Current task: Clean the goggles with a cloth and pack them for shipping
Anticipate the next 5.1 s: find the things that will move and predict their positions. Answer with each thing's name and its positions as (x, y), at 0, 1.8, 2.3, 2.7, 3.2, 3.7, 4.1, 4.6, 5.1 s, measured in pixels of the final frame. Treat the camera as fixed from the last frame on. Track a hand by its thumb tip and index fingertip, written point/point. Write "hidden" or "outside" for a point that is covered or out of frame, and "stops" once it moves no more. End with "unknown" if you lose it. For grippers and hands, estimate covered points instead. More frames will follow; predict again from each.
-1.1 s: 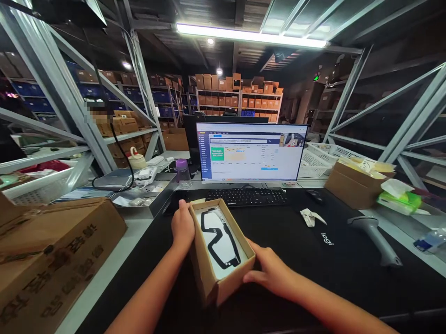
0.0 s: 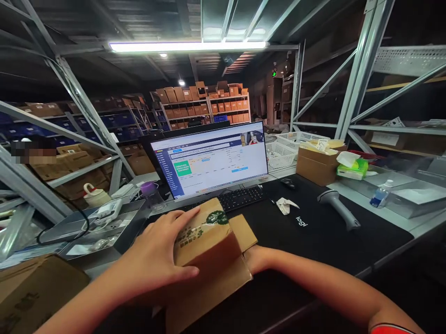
open brown cardboard box: (206, 264) outside outside (102, 258) stops
printed goggles box sleeve: hidden (218, 253) (221, 240) (222, 251) (210, 235) (210, 253) (222, 263) (223, 237) (227, 239)
left hand: (193, 266)/(194, 207) outside outside (224, 290)/(189, 237) (189, 250)/(175, 232) (187, 249)/(191, 248) (197, 248)/(213, 262) (192, 248)/(185, 234) (212, 267)/(198, 237)
right hand: (230, 286)/(227, 261) (213, 288)/(190, 249) (234, 249)/(215, 210) (234, 263)/(206, 230) (246, 210)/(245, 220) (245, 231)/(245, 222) (246, 217)/(251, 223) (247, 221)/(253, 226) (250, 221)/(252, 213)

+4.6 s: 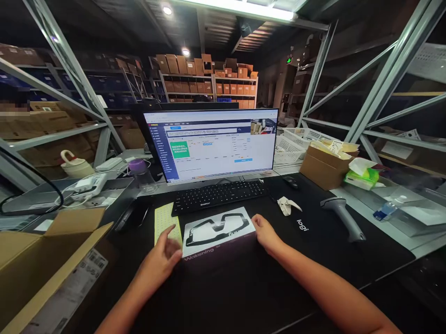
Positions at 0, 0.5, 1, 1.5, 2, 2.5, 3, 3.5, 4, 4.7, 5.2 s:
printed goggles box sleeve: (219, 233) (223, 235) (219, 230) (216, 235) (187, 258) (155, 317) (150, 242) (140, 257) (153, 229) (151, 230) (144, 233)
silver and red inner box tray: hidden hidden (258, 209) (259, 208) (244, 215) (241, 209) (240, 210) (245, 227) (240, 276) (234, 275) (230, 271)
left hand: (184, 245)/(176, 225) (204, 265)/(191, 230) (203, 260)/(191, 227) (196, 267)/(183, 231) (162, 306)/(144, 265) outside/(57, 315) (157, 256)/(136, 212) (128, 280)/(122, 237) (155, 225)/(125, 203) (163, 239)/(138, 215) (199, 293)/(198, 262)
right hand: (248, 219)/(253, 225) (251, 219)/(254, 211) (263, 199)/(266, 199) (269, 193)/(269, 192) (260, 200)/(260, 198) (259, 204)/(260, 205) (255, 214)/(253, 189) (264, 235)/(261, 211) (271, 317)/(262, 323) (260, 308)/(252, 299) (256, 287)/(238, 289)

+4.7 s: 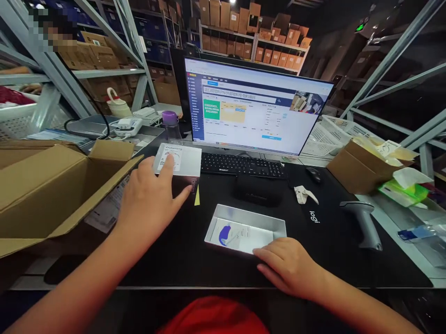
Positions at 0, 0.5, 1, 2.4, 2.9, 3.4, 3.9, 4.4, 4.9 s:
silver and red inner box tray: (245, 232) (243, 228) (240, 242) (231, 236) (238, 188) (239, 175) stops
black zippered glasses case: (256, 192) (256, 192) (256, 192) (251, 189) (301, 175) (238, 215) (218, 206) (224, 206) (217, 201)
left hand: (188, 183)/(170, 156) (211, 236)/(216, 211) (197, 259)/(214, 233) (196, 255)/(194, 260) (219, 208)/(219, 209) (233, 209)/(237, 192) (210, 204)/(207, 189) (227, 226)/(216, 185) (229, 208)/(206, 185)
right hand: (260, 264)/(254, 256) (262, 248)/(244, 244) (262, 260)/(250, 258) (264, 202)/(258, 178) (308, 188)/(293, 177) (256, 226)/(233, 217) (230, 237)/(231, 243) (228, 230)/(236, 242) (250, 247)/(268, 266)

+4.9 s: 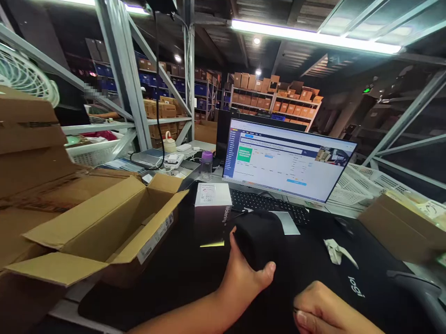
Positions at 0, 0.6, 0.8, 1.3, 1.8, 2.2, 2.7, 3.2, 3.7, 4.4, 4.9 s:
black zippered glasses case: (259, 249) (288, 274) (288, 269) (280, 272) (277, 289) (295, 296) (295, 284) (303, 276) (315, 264) stops
grey pouch with blue drawstring: hidden hidden hidden (276, 263) (266, 269) (301, 265) (302, 224) (267, 253) (250, 242) (260, 249) (253, 243)
left hand: (268, 258)/(242, 227) (283, 301)/(275, 252) (285, 295)/(268, 241) (274, 281)/(265, 257) (269, 299)/(264, 288) (282, 292)/(277, 295) (283, 301)/(278, 303) (264, 264)/(269, 228) (248, 248)/(239, 225) (249, 249)/(251, 234) (246, 245)/(241, 227)
right hand: (300, 316)/outside (286, 221)/(290, 245) (288, 227)/(284, 241) (281, 282)/(278, 250) (284, 261)/(272, 255) (307, 249)/(310, 247) (326, 215)/(323, 215) (281, 265)/(269, 266) (298, 240)/(285, 231) (266, 253)/(261, 255) (282, 245)/(275, 234)

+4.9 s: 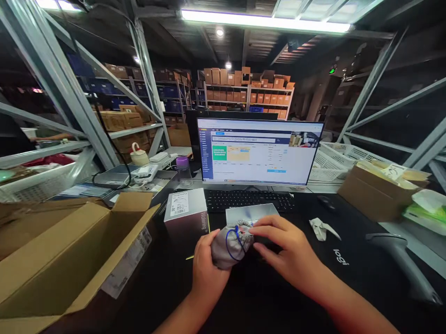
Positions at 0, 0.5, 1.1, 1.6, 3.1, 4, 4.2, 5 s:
grey pouch with blue drawstring: (231, 246) (231, 258) (235, 250) (240, 250) (253, 224) (229, 247) (237, 248) (251, 239)
red mirrored goggles: hidden hidden (240, 243) (242, 248) hidden (297, 222) (296, 224) (275, 211)
left hand: (227, 249)/(219, 232) (238, 263)/(236, 249) (240, 258)/(223, 243) (237, 259)/(226, 230) (225, 234)/(232, 229) (205, 264)/(201, 254) (230, 264)/(224, 238) (264, 226)/(259, 226)
right hand: (258, 241)/(248, 233) (247, 244)/(240, 250) (262, 237)/(256, 242) (265, 262)/(257, 265) (274, 220)/(269, 220) (314, 216)/(309, 215) (314, 215)/(308, 215) (291, 209)/(287, 210)

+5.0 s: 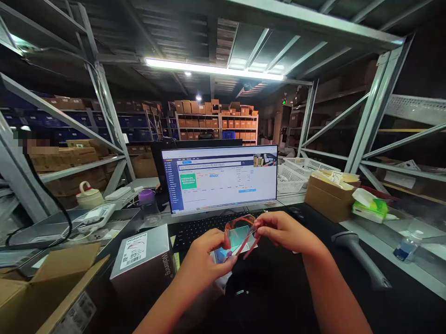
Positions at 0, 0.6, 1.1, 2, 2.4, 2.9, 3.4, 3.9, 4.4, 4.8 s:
red mirrored goggles: (241, 236) (228, 227) (228, 228) (236, 238) (230, 228) (227, 225) (229, 225) (232, 226) (239, 234) (235, 237)
white cleaning cloth: hidden hidden hidden hidden (275, 211) (247, 221) (231, 240) (230, 247) (258, 221) (244, 215)
left hand: (232, 254)/(227, 256) (225, 247)/(217, 248) (220, 246)/(215, 251) (223, 249)/(223, 250) (217, 243)/(218, 243) (217, 240)/(215, 240) (224, 246)/(223, 240) (227, 250)/(224, 240) (227, 249)/(228, 247) (228, 245)/(227, 245)
right hand: (254, 230)/(252, 232) (266, 231)/(264, 234) (252, 250)/(233, 226) unknown

